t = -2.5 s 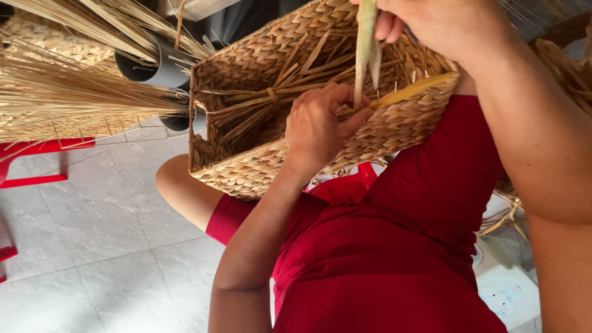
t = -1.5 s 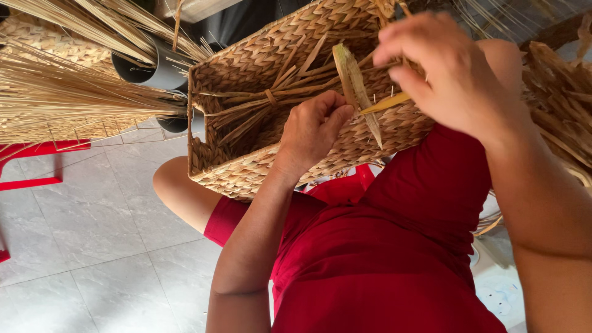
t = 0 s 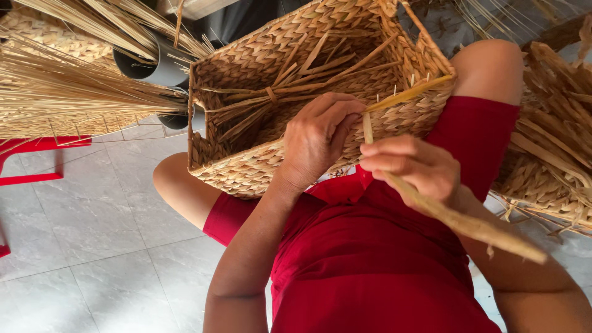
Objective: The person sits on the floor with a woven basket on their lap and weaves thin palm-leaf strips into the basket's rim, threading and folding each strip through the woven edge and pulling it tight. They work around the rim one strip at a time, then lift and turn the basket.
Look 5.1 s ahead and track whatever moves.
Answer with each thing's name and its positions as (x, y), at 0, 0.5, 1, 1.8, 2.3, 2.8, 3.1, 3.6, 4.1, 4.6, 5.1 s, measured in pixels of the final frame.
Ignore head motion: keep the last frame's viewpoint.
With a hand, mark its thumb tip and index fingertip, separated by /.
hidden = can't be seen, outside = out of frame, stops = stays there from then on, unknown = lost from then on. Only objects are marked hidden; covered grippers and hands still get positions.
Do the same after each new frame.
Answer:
pale green palm-leaf strip: (439, 209) (349, 40) (354, 54) (360, 74) (374, 109) (446, 165) (477, 148) (351, 47) (369, 43) (377, 51) (368, 75)
left hand: (356, 118)/(359, 106) (367, 109)/(352, 105) (370, 114)/(356, 108) (364, 108)/(355, 105) (364, 103)/(354, 103) (365, 102)/(356, 103) (366, 119)/(367, 105) (372, 106)/(363, 101) (379, 112)/(370, 103) (381, 114)/(367, 101) (376, 117)/(364, 101)
right hand: (372, 167)/(368, 159) outside/(349, 9) unknown

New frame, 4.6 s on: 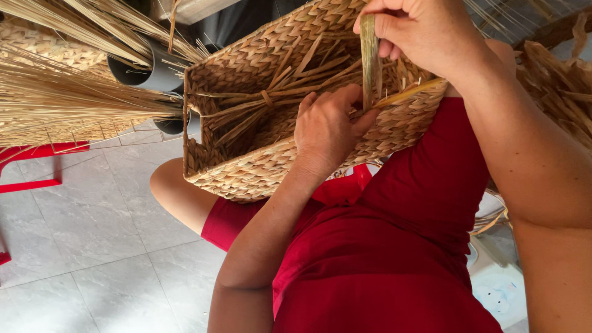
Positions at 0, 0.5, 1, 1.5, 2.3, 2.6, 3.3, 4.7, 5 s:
pale green palm-leaf strip: (369, 51) (361, 75) (367, 73) (428, 141) (433, 169) (367, 46) (371, 58) (422, 142) (435, 131)
left hand: (375, 114)/(360, 101) (369, 117)/(357, 102) (359, 100)/(355, 100) (363, 98)/(356, 102) (366, 116)/(371, 101) (373, 111)/(364, 103) (378, 112)/(367, 102) (375, 102)/(365, 103) (375, 102)/(364, 99)
right hand: (370, 21)/(356, 24) (361, 64)/(356, 66) (387, 117)/(383, 113) (439, 145)/(438, 136) (391, 150)/(390, 143) (370, 36)/(375, 37) (374, 29)/(361, 27) (448, 158)/(449, 144) (408, 128)/(400, 125)

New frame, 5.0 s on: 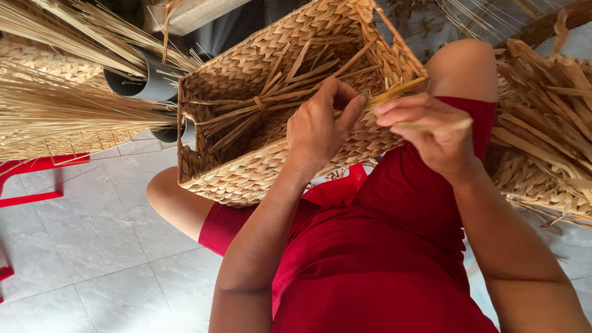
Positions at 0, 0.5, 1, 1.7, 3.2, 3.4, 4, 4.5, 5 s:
pale green palm-leaf strip: (421, 126) (407, 152) (343, 47) (368, 64) (408, 129) (432, 120) (384, 68) (372, 58) (375, 74)
left hand: (362, 100)/(351, 98) (370, 124)/(369, 98) (368, 96)/(363, 95) (376, 108)/(360, 102) (364, 94)/(359, 97) (366, 98)/(359, 96) (371, 109)/(369, 97) (379, 106)/(365, 96) (379, 109)/(367, 95)
right hand: (395, 125)/(386, 121) (385, 138)/(384, 133) (346, 28)/(334, 27) (375, 42)/(360, 43) (403, 123)/(393, 113) (402, 118)/(400, 114) (381, 63)/(383, 55) (377, 33)/(370, 30) (379, 56)/(364, 52)

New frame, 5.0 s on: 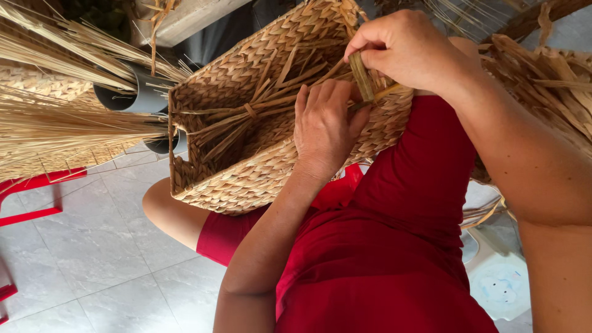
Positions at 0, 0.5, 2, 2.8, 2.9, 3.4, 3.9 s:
pale green palm-leaf strip: (361, 74) (363, 84) (389, 113) (364, 64) (367, 69) (370, 75) (366, 87)
left hand: (366, 109)/(354, 97) (363, 101)/(353, 96) (375, 122)/(365, 94) (368, 95)/(362, 88) (373, 101)/(364, 89) (380, 106)/(364, 94) (370, 104)/(362, 103)
right hand: (363, 56)/(349, 53) (370, 78)/(352, 72) (404, 128)/(403, 122) (368, 47)/(363, 40) (372, 49)/(366, 43) (380, 66)/(365, 58) (386, 77)/(373, 70)

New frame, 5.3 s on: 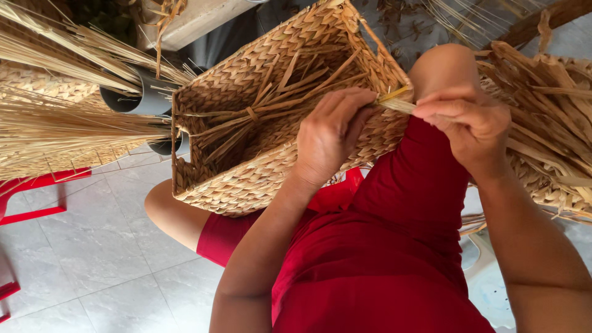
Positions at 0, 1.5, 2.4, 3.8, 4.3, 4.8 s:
pale green palm-leaf strip: (405, 107) (375, 81) (376, 89) (375, 72) stops
left hand: (369, 110)/(369, 95) (381, 108)/(369, 98) (374, 97)/(365, 95) (384, 100)/(377, 98) (380, 99)/(368, 98) (380, 96)/(377, 96)
right hand: (421, 112)/(420, 111) (379, 61)/(367, 57) (387, 79)/(376, 73) (408, 49)/(409, 38) (395, 124)/(393, 104) (388, 134)/(391, 103)

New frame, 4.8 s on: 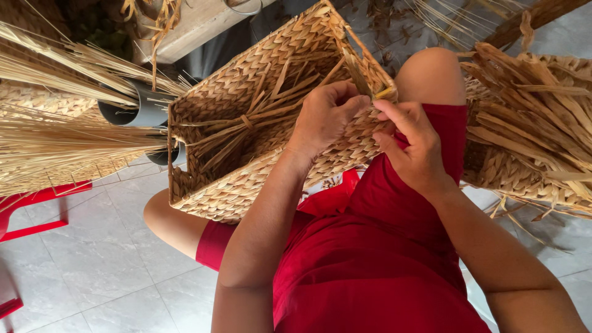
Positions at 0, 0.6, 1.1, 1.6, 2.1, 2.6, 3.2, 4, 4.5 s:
rectangular woven basket: (282, 117) (283, 116) (281, 116) (282, 117) (280, 116) (282, 116) (281, 114) (265, 126) (254, 129)
pale green palm-leaf strip: (359, 79) (364, 81) (367, 87) (371, 91) (374, 95) (379, 102) (390, 96) (372, 79) (368, 79)
left hand: (367, 98)/(364, 99) (367, 97)/(360, 101) (367, 97)/(363, 99) (367, 97)/(360, 103) (367, 93)/(364, 100) (371, 90)/(365, 107) (376, 110)/(373, 97) (371, 103)/(362, 99) (300, 137)/(292, 127)
right hand: (376, 135)/(377, 105) (373, 67)/(357, 66) (377, 78)/(368, 69) (378, 81)/(372, 72) (388, 87)/(384, 81) (382, 106)/(388, 101) (403, 89)/(413, 90) (372, 78)/(362, 61) (359, 88)/(358, 85)

